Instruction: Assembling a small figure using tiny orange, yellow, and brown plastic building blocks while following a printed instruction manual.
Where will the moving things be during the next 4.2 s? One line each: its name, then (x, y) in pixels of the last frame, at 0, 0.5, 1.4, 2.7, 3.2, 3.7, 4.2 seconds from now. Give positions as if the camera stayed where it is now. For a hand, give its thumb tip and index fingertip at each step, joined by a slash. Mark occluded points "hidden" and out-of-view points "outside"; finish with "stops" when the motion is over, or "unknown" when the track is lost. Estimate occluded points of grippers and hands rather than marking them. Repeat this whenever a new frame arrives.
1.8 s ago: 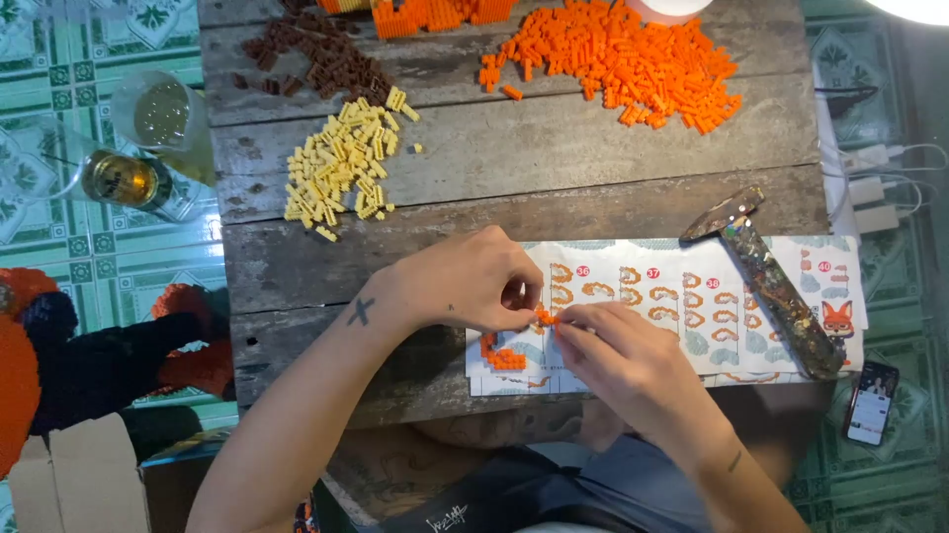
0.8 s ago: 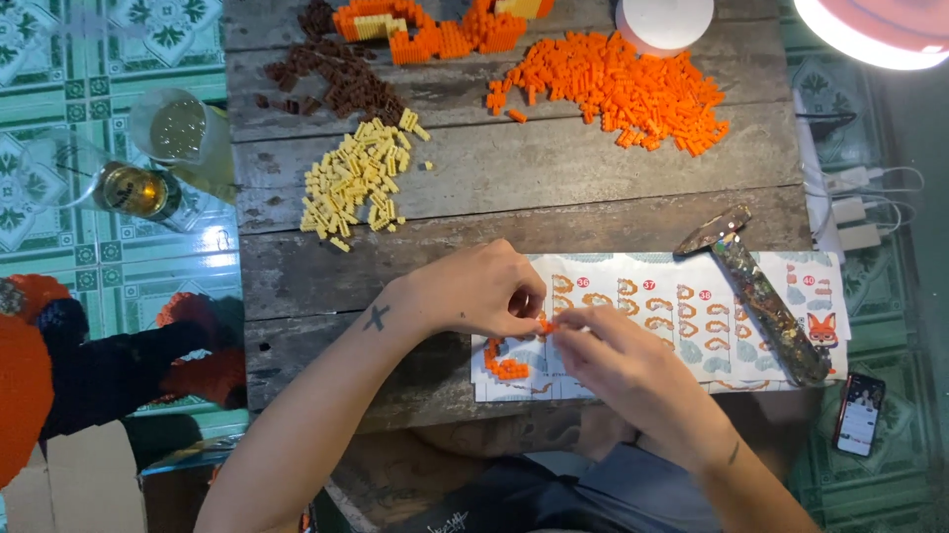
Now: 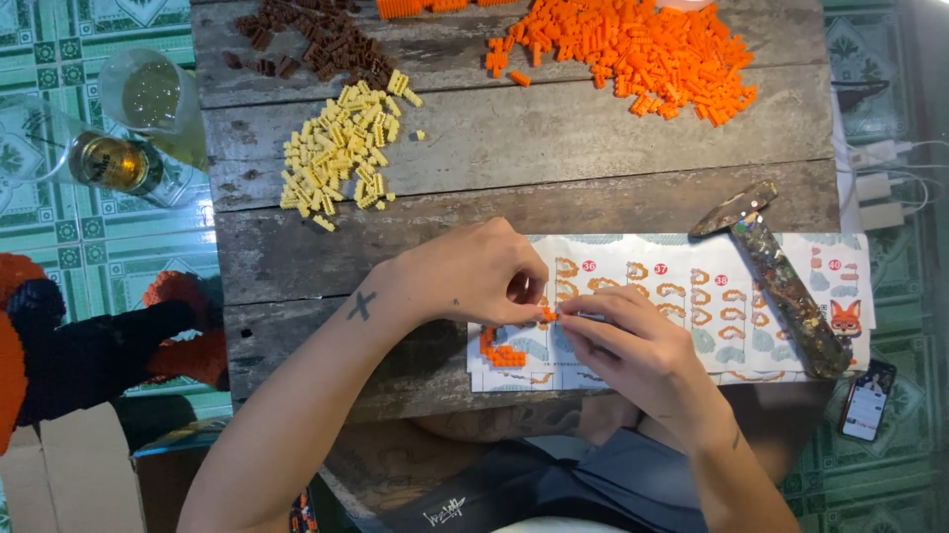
right hand: (566, 329)/(558, 321) (565, 332)/(562, 326) (559, 331)/(562, 326) (489, 74)/(494, 67) (509, 112)/(506, 110) (592, 343)/(581, 335) (592, 340)/(589, 336)

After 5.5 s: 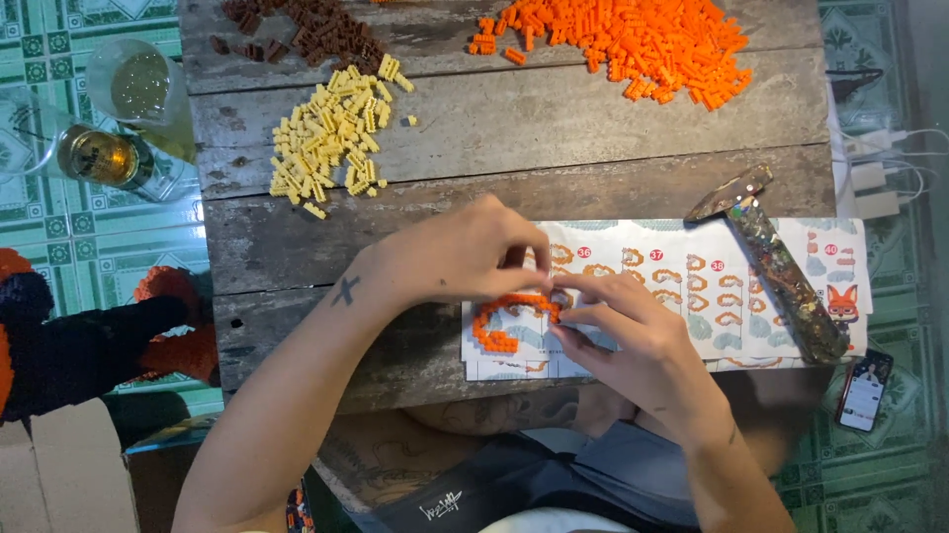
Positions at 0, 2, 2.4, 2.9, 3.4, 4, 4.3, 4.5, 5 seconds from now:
curved orange block assembly: (507, 305) (572, 193) stops
left hand: (545, 281)/(537, 286) outside (450, 317)/(469, 295) (374, 155)/(370, 156) (364, 112)/(374, 108) (358, 101)/(356, 102) (370, 101)/(357, 104) (379, 108)/(369, 101) (407, 177)/(402, 193)
right hand: (556, 324)/(556, 315) (606, 253)/(612, 236) stops

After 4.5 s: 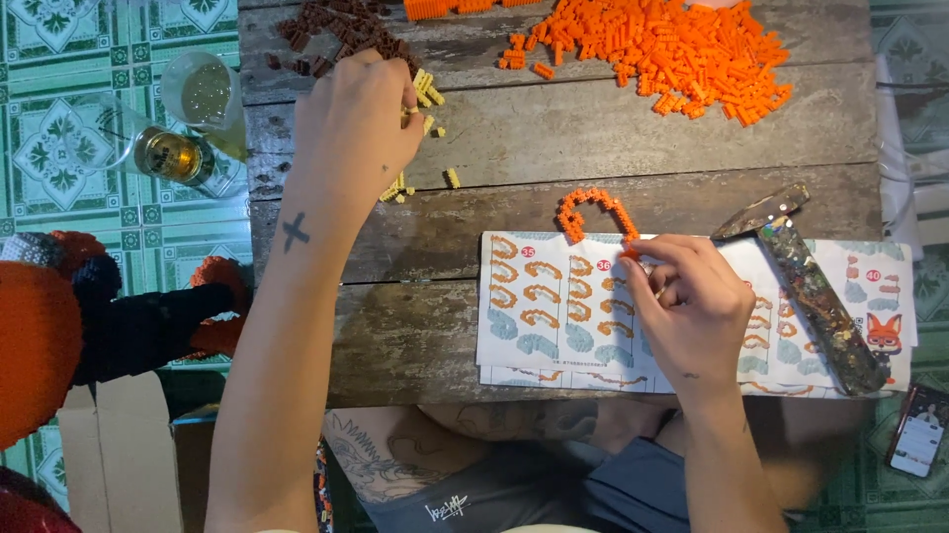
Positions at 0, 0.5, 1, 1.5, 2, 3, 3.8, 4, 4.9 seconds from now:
curved orange block assembly: (595, 197) (591, 202) (595, 200) (600, 195) (602, 195) (631, 187) (619, 163) stops
yellow block strip: hidden hidden hidden hidden hidden hidden (476, 164) (481, 159) (521, 148)
small yellow block: hidden hidden hidden (458, 181) (467, 186) (485, 198) stops
left hand: (413, 116)/(405, 109) (435, 182)/(429, 197) (422, 132)/(422, 138) (447, 187)/(449, 187) (480, 194)/(487, 187) (476, 155)/(479, 153) (474, 175)/(483, 159) (483, 169)/(492, 155) (508, 153)/(520, 137)
right hand: (625, 257)/(634, 251) (630, 260)/(636, 245) (631, 260)/(634, 247) (630, 260)/(635, 246) (630, 260)/(634, 245) (654, 248)/(649, 240) (518, 212)/(513, 196) (520, 199)/(518, 184) (522, 156)/(523, 143)

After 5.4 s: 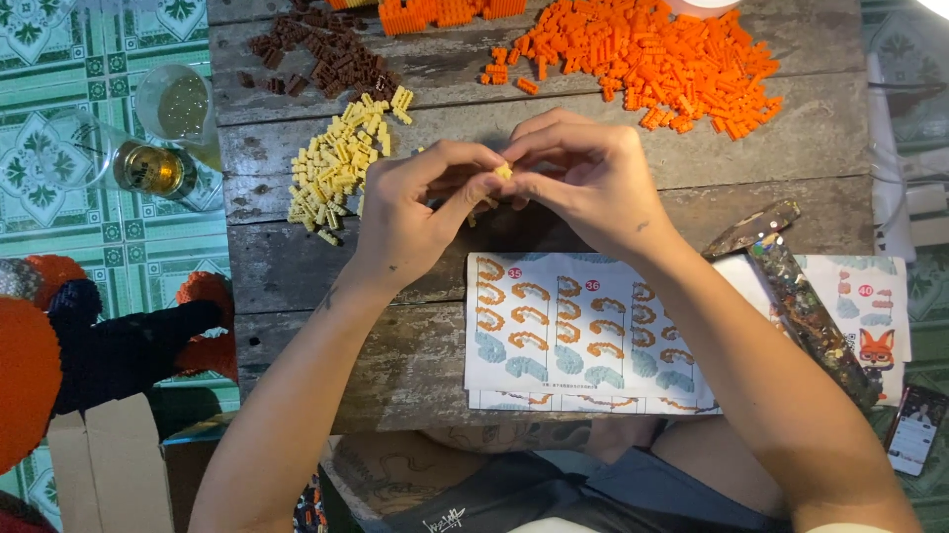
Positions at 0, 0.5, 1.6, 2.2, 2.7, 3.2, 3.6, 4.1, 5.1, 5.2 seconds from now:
yellow block strip: (503, 172) (484, 154) (500, 175) (482, 162) (479, 181) (485, 179) (493, 184) stops
left hand: (495, 173)/(501, 160) (483, 168)/(490, 144) (491, 185)/(501, 170) (472, 166)/(480, 141) (470, 168)/(484, 164) (477, 177)/(476, 170) (479, 184)/(484, 184) (482, 189)/(487, 189) stops
right hand: (500, 182)/(502, 158) (526, 157)/(523, 144) (513, 179)/(503, 168) (505, 185)/(503, 161) (510, 198)/(508, 191) (528, 181)/(528, 172) (531, 180)/(529, 170) (521, 182)/(517, 176) stops

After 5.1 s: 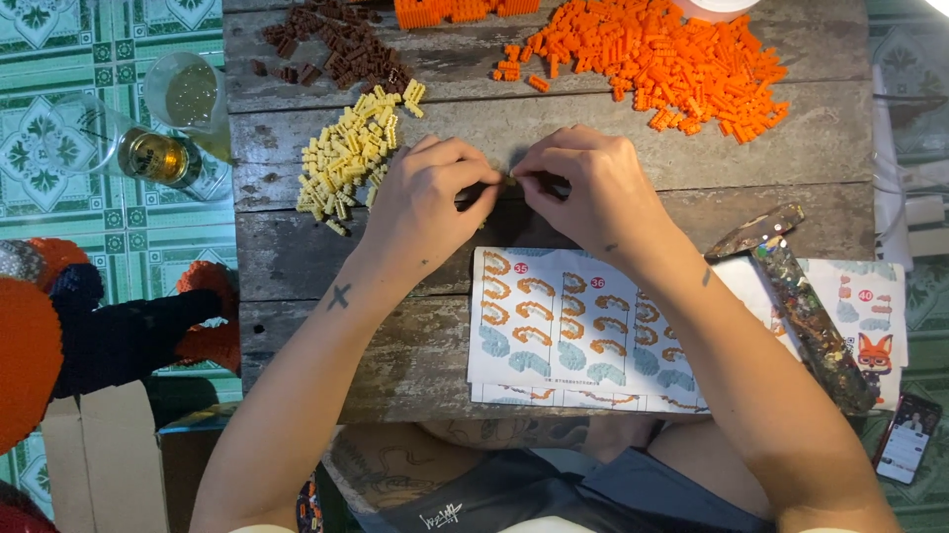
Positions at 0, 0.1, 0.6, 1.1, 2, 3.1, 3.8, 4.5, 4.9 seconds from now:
curved orange block assembly: (634, 188) (634, 188) (634, 188) (634, 188) (634, 188) hidden hidden (602, 188) (555, 169)
yellow block strip: (507, 179) (507, 180) (510, 180) (505, 176) hidden (508, 173) (507, 173) (604, 103) (583, 125)
left hand: (493, 181)/(498, 180) (495, 182)/(498, 180) (498, 181)/(500, 179) (489, 186)/(499, 178) (488, 177)/(499, 173) (491, 183)/(499, 175) (491, 184)/(501, 170) (557, 236)/(575, 213) (538, 220)/(526, 190)
right hand: (528, 180)/(526, 173) (528, 181)/(525, 175) (529, 188)/(525, 181) (500, 218)/(498, 209) (504, 207)/(507, 201) (540, 177)/(535, 164) (539, 185)/(538, 171) (623, 107)/(601, 90) (596, 131)/(589, 119)

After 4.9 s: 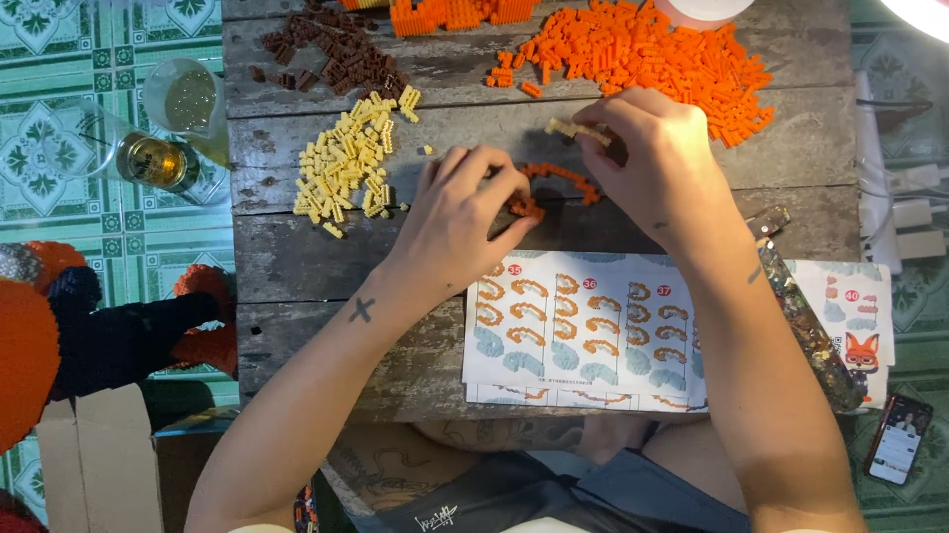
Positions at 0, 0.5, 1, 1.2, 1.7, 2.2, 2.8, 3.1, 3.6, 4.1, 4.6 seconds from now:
curved orange block assembly: (549, 173) (525, 156) (517, 145) (514, 136) (513, 136) (512, 137) (511, 141) (509, 139) (517, 125) (514, 128) (490, 150)
yellow block strip: (575, 130) (559, 147) (550, 156) (542, 151) (529, 157) (525, 158) (525, 166) (524, 157) (521, 147) (520, 151) (495, 173)
left hand: (532, 223)/(520, 194) (522, 202)/(508, 138) (518, 198)/(491, 158) (512, 183)/(492, 147) (512, 181)/(501, 147) (511, 182)/(502, 145) (508, 176)/(499, 152) (508, 172)/(496, 149) (498, 161)/(486, 137) (505, 166)/(489, 139) (522, 179)/(490, 144)
right hand: (588, 136)/(581, 124) (587, 145)/(569, 143) (575, 154)/(561, 151) (561, 149)/(552, 147) (551, 154)/(543, 154) (548, 154)/(541, 157) (544, 160)/(544, 163) (544, 156)/(542, 147) (552, 149)/(556, 124) (551, 150)/(554, 136) (536, 184)/(531, 145)

